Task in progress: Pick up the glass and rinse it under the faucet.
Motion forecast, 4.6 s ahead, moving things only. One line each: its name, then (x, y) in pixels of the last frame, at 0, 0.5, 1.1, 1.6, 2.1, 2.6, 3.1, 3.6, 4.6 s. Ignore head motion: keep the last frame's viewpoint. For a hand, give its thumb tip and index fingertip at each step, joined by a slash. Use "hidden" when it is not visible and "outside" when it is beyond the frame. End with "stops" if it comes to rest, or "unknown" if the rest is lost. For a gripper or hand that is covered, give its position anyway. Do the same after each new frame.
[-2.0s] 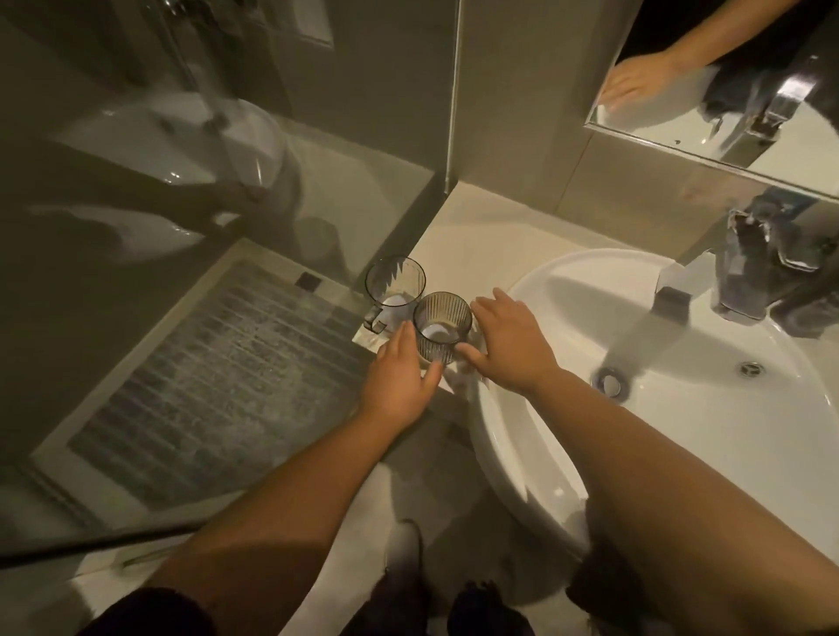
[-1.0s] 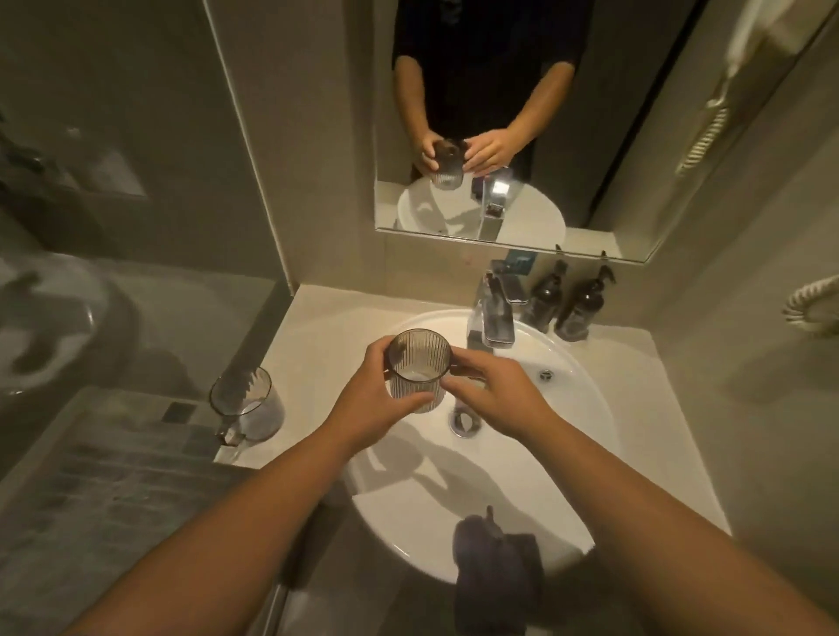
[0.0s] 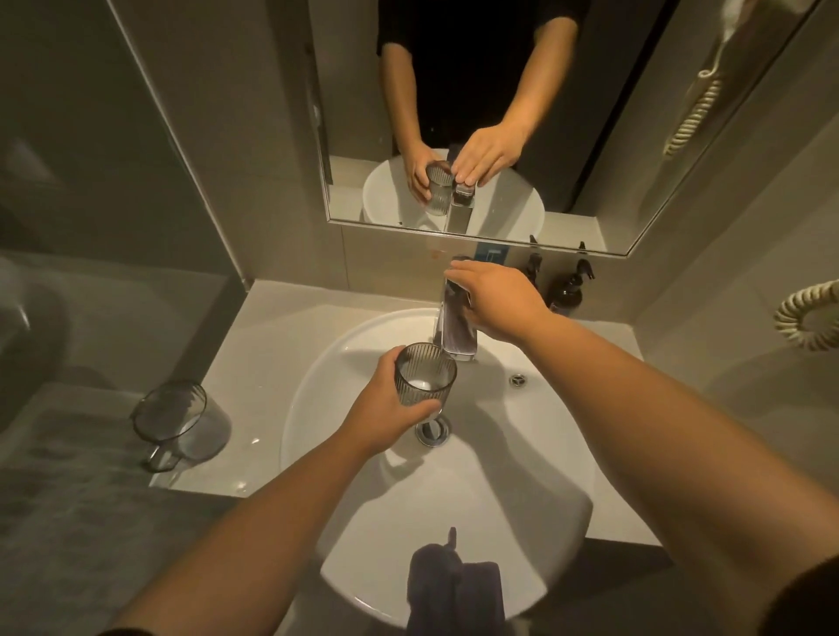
ribbed smoky glass tumbler: (423, 375) (435, 372) (446, 404) (457, 392) (451, 394) (418, 395) (379, 357) (407, 399) (430, 401)
left hand: (437, 403)/(409, 349) (448, 402)/(421, 344) (455, 435)/(433, 378) (468, 420)/(441, 365) (463, 425)/(438, 371) (421, 423)/(419, 371) (362, 389)/(389, 365) (426, 405)/(400, 377) (418, 373)/(440, 380)
right hand: (467, 301)/(446, 276) (480, 277)/(450, 271) (480, 274)/(448, 268) (477, 273)/(447, 266) (477, 274)/(447, 267) (475, 274)/(447, 268) (477, 274)/(447, 268) (478, 274)/(448, 267) (449, 384)/(438, 386)

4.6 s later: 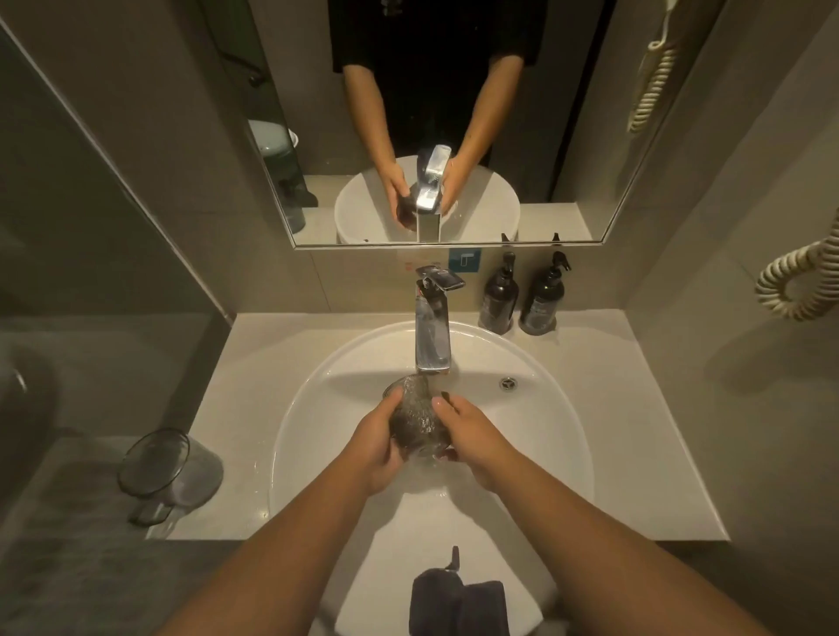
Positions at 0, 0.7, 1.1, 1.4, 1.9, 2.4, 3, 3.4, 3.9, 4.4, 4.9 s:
ribbed smoky glass tumbler: (418, 418) (429, 417) (430, 417) (435, 420) (433, 420) (433, 420) (427, 407) (389, 410) (351, 430) (314, 395) (329, 417)
chrome faucet lever: (442, 278) (442, 278) (442, 278) (442, 278) (442, 278) (442, 278) (442, 278) (434, 285) (447, 296) stops
left hand: (402, 392)/(427, 395) (395, 389)/(431, 398) (394, 383)/(437, 393) (414, 370)/(446, 386) (422, 370)/(442, 391) (412, 368)/(438, 387) (403, 364)/(421, 384) (405, 420)/(360, 370) (374, 469)/(331, 384) (353, 439)/(379, 416) (344, 441)/(319, 367)
right hand: (433, 399)/(424, 402) (436, 403)/(437, 386) (449, 378)/(427, 389) (451, 380)/(433, 385) (438, 385)/(422, 377) (428, 381)/(414, 371) (490, 336)/(489, 324) (452, 322)/(431, 284) (416, 441)/(404, 387) (447, 442)/(436, 421) (396, 465)/(394, 416)

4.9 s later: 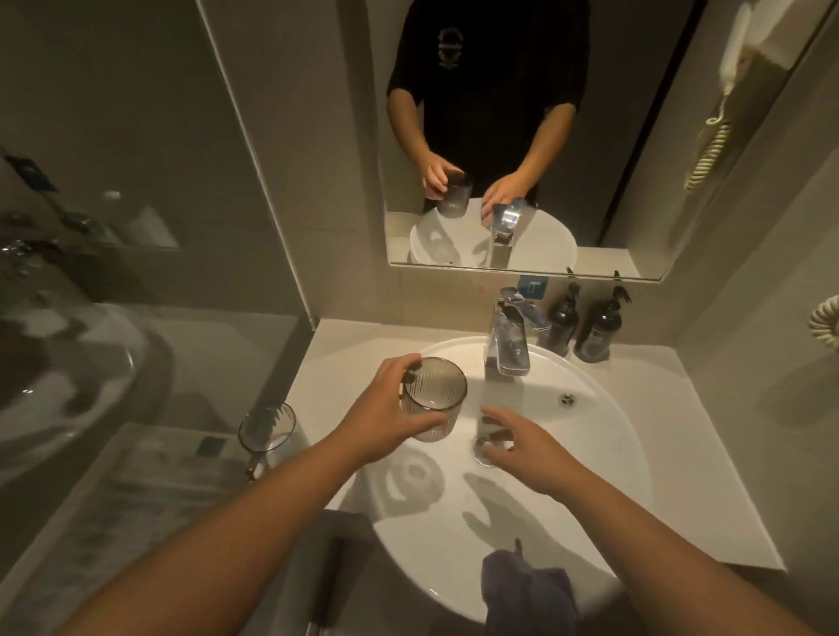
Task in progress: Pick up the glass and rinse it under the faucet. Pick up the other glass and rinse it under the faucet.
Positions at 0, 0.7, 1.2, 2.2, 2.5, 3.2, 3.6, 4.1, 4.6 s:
ribbed smoky glass tumbler: (433, 396) (333, 369) (332, 392) stops
clear glass mug with handle: (270, 437) (270, 437) (270, 437) (264, 434) (263, 430) (499, 450) (506, 434) (509, 414) (508, 413)
chrome faucet lever: (527, 309) (527, 309) (527, 309) (527, 309) (527, 309) (527, 309) (521, 307) (517, 297) (517, 296)
left hand: (444, 417)/(424, 355) (334, 392)/(318, 340) (331, 411)/(320, 369) (262, 464)/(264, 477) (253, 461)/(255, 477) (468, 465)/(461, 483) (480, 452)/(475, 472) (488, 429)/(481, 451) (484, 430)/(479, 451)
right hand: (480, 448)/(477, 408) (346, 391)/(349, 351) (347, 407)/(354, 381) (275, 466)/(281, 422) (273, 462)/(286, 411) (573, 364)/(573, 336) (527, 335)/(519, 295) (509, 296)/(520, 300) (509, 296)/(519, 301)

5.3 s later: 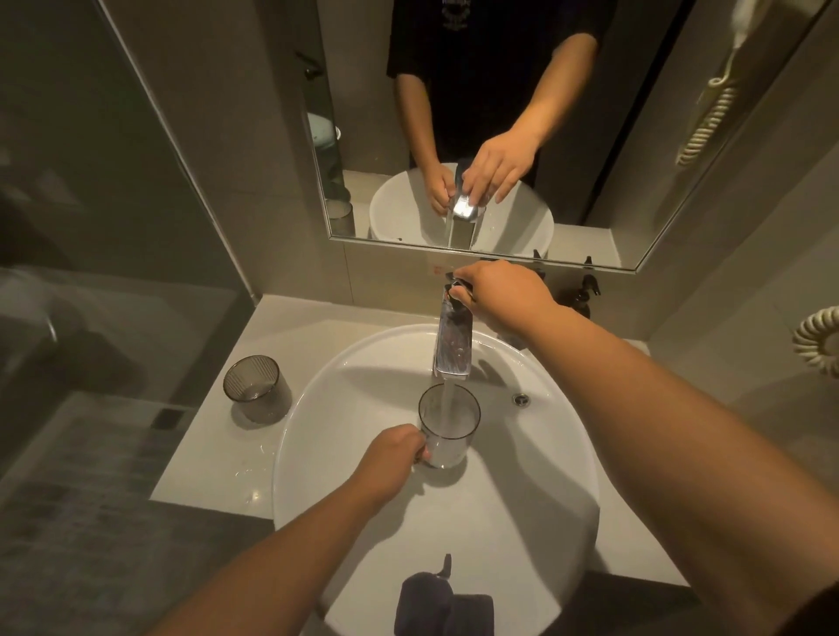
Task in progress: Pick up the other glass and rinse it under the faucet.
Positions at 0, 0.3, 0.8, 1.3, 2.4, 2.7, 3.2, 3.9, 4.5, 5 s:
clear glass mug with handle: (448, 422) (441, 422) (422, 423) (399, 398) (442, 437) (437, 429) (446, 430) (445, 437) (434, 402) (433, 422)
left hand: (418, 439)/(422, 456) (412, 437)/(419, 454) (415, 430)/(400, 447) (358, 455)/(367, 460) (404, 422)/(392, 429) (406, 410)/(411, 417) (410, 406)/(413, 425) (425, 391)/(454, 413) (426, 367)/(448, 387) (412, 390)/(440, 400)
right hand: (453, 286)/(463, 293) (454, 287)/(464, 294) (455, 283)/(461, 288) (456, 280)/(463, 287) (449, 380)/(427, 410) (447, 384)/(441, 400) (471, 380)/(435, 402) (442, 389)/(432, 379) (477, 377)/(470, 370) (459, 376)/(436, 398)

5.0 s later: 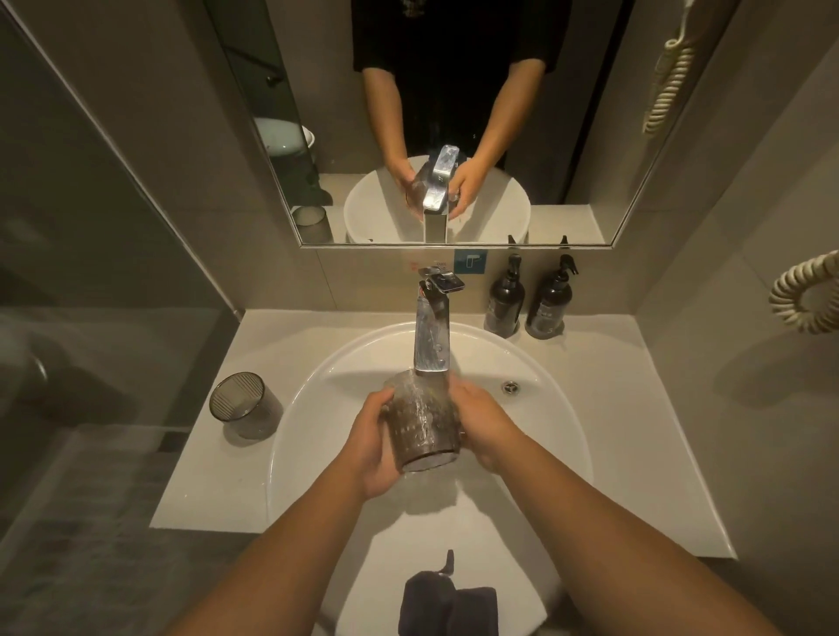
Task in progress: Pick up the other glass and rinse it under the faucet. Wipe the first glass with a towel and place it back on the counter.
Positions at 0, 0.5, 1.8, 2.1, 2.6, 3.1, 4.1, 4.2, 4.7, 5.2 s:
clear glass mug with handle: (422, 420) (407, 423) (297, 470) (251, 497) (292, 473) (165, 487) (211, 472) stops
left hand: (397, 390)/(429, 397) (386, 394)/(414, 410) (305, 522)/(273, 430) (215, 436)/(253, 455) (274, 446)/(273, 404) (153, 534)/(167, 481) (177, 513)/(173, 485) (166, 518)/(168, 493) outside/(416, 586) outside/(426, 605)
right hand: (443, 371)/(424, 395) (445, 374)/(430, 400) (341, 477)/(324, 440) (302, 482)/(288, 521) (314, 546)/(296, 560) (156, 505)/(181, 511) (235, 491)/(267, 463) (279, 491)/(302, 467) outside outside/(433, 634)

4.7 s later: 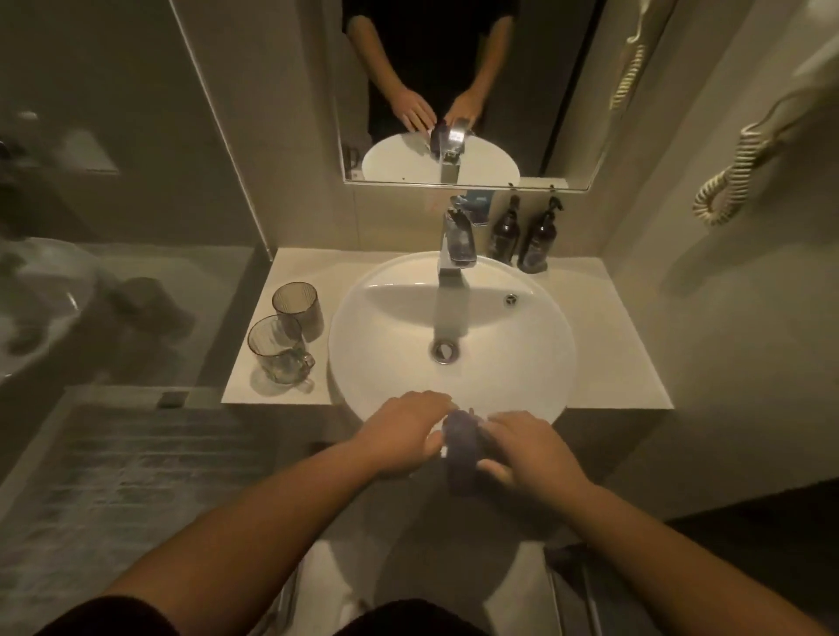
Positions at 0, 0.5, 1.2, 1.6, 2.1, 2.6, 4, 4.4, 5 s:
clear glass mug with handle: (279, 349) (279, 349) (276, 344) (287, 339) (363, 332) (418, 334) (433, 313) (436, 302) (435, 274)
dark gray towel: (465, 450) (464, 448) (457, 435) (455, 427) (466, 280) (445, 326) (439, 341) (448, 324) (460, 294)
left hand: (448, 425)/(456, 399) (438, 446)/(458, 427) (312, 344)/(311, 371) (291, 353)/(299, 367) (332, 326)/(339, 366) (393, 319)/(391, 358) (401, 300)/(404, 351) (394, 269)/(444, 304) (385, 234)/(409, 227)
right hand: (472, 463)/(478, 433) (488, 499)/(465, 442) (456, 457)/(445, 434) (457, 432)/(455, 426) (482, 260)/(463, 245) (458, 330)/(445, 310) (439, 352)/(440, 331) (459, 343)/(455, 322) (459, 278)/(452, 268)

